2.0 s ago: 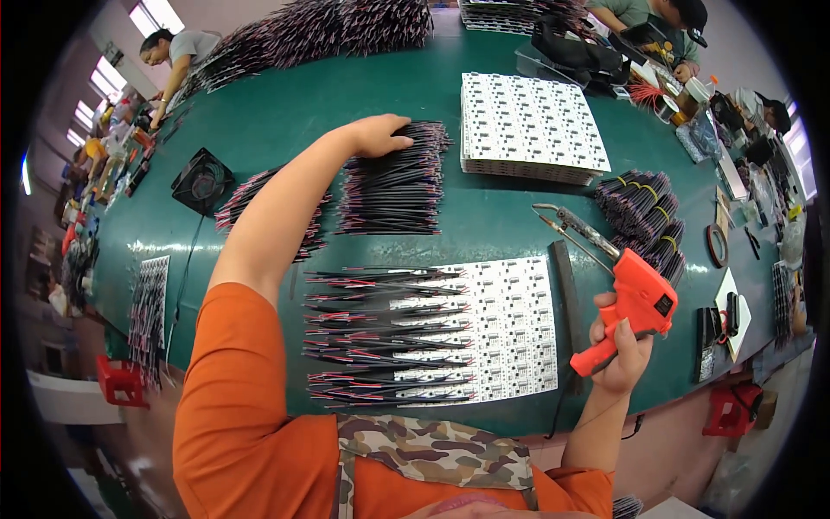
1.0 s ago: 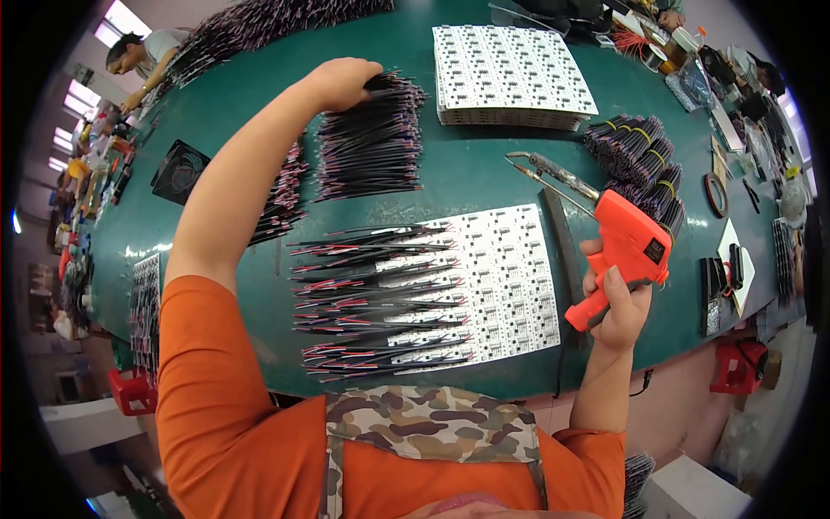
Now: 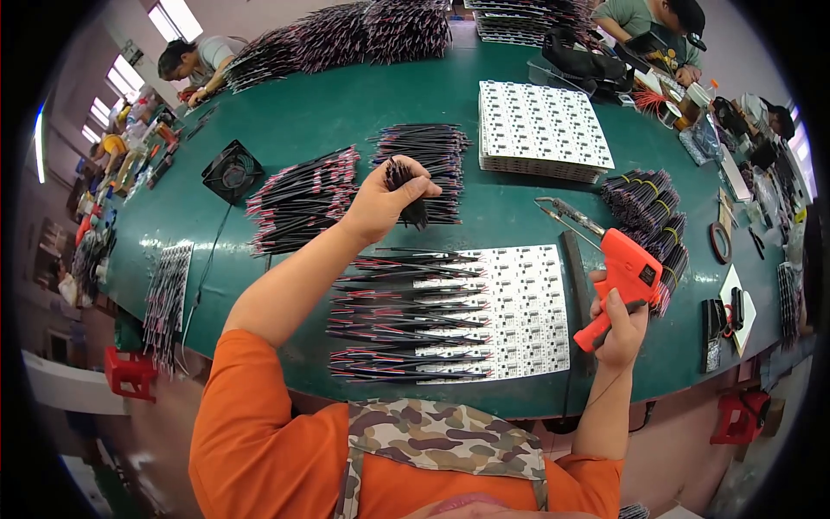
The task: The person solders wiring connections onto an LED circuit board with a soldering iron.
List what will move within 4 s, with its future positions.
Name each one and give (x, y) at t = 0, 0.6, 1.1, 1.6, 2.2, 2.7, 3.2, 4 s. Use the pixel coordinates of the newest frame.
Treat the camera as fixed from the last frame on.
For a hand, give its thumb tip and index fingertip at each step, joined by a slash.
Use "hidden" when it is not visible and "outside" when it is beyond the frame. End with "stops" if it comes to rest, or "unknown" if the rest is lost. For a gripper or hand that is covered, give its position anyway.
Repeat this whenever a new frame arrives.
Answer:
orange soldering gun: (626, 263) (626, 263) (624, 267) (625, 264) (612, 278) (570, 303) stops
handful of black wires: (407, 192) (421, 202) (437, 203) (413, 210) (428, 231) (444, 246) stops
left hand: (426, 181)/(425, 178) (438, 197)/(445, 186) (459, 217)/(453, 202) (430, 227)/(434, 209) (445, 252)/(472, 237) (463, 261)/(481, 255) (467, 261)/(467, 257) (467, 262)/(465, 258)
right hand: (614, 291)/(615, 262) (612, 291)/(614, 262) (611, 296)/(611, 266) (612, 294)/(614, 265) (593, 316)/(599, 276) (565, 336)/(566, 306) (553, 335)/(558, 304) (559, 337)/(559, 306)

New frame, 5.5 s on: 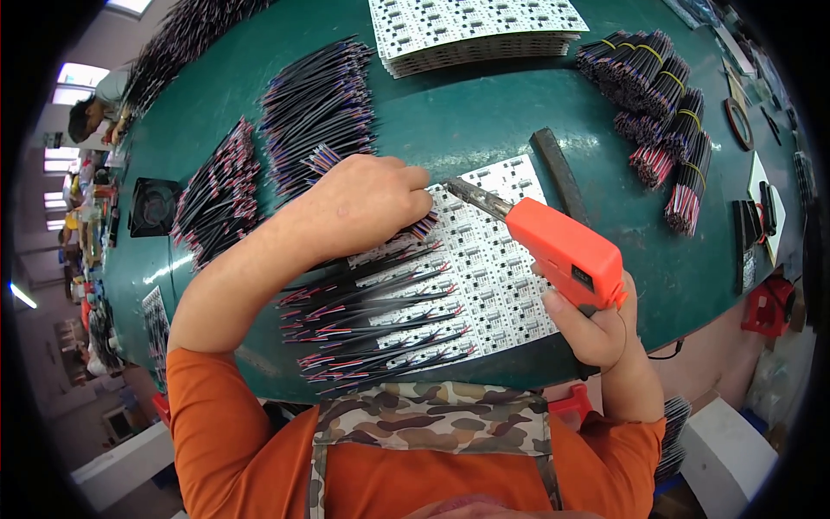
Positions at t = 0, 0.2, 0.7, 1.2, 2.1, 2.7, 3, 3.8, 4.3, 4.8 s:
orange soldering gun: (555, 244) (562, 240) (580, 234) (585, 232) (563, 265) (553, 269) (551, 272) (559, 271) (554, 277) (569, 273)
handful of black wires: (372, 193) (365, 186) (295, 95) (376, 136) (381, 218) stops
left hand: (403, 212)/(408, 203) (388, 207)/(420, 187) (326, 73)/(327, 59) (413, 136)/(417, 120) (411, 232)/(416, 223) (414, 233)/(414, 224) (414, 233)/(413, 225) (413, 236)/(411, 228) (411, 233)/(414, 224) (408, 231)/(423, 217)
right hand: (549, 298)/(552, 251) (555, 294)/(557, 247) (571, 285)/(570, 237) (576, 285)/(573, 238) (562, 313)/(556, 274) (549, 318)/(550, 269) (552, 316)/(550, 273) (558, 316)/(551, 279) (550, 328)/(549, 280) (564, 320)/(563, 278)

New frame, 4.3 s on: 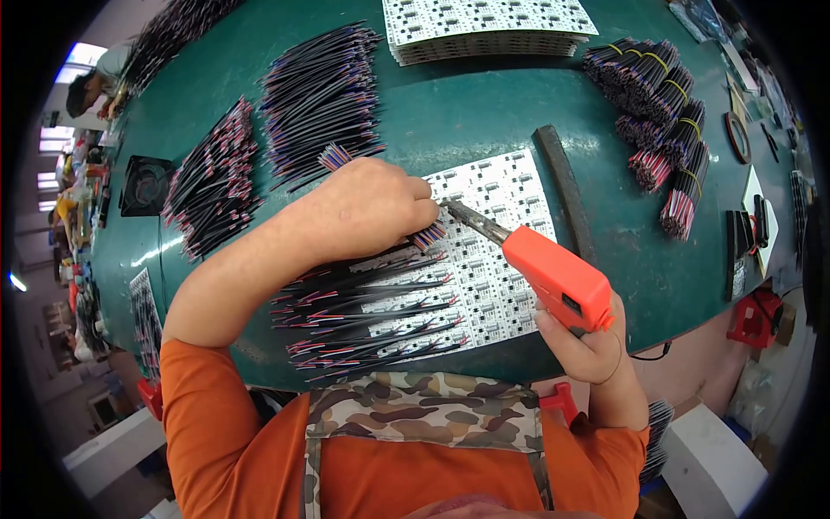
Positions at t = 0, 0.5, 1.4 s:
orange soldering gun: (550, 270) (564, 267) (570, 284)
handful of black wires: (381, 197) (376, 198) (383, 226)
left hand: (407, 221)/(411, 212) (404, 218)/(420, 204) (414, 240)/(419, 231)
right hand: (543, 321)/(545, 273) (558, 314)/(558, 272) (565, 329)/(563, 286)

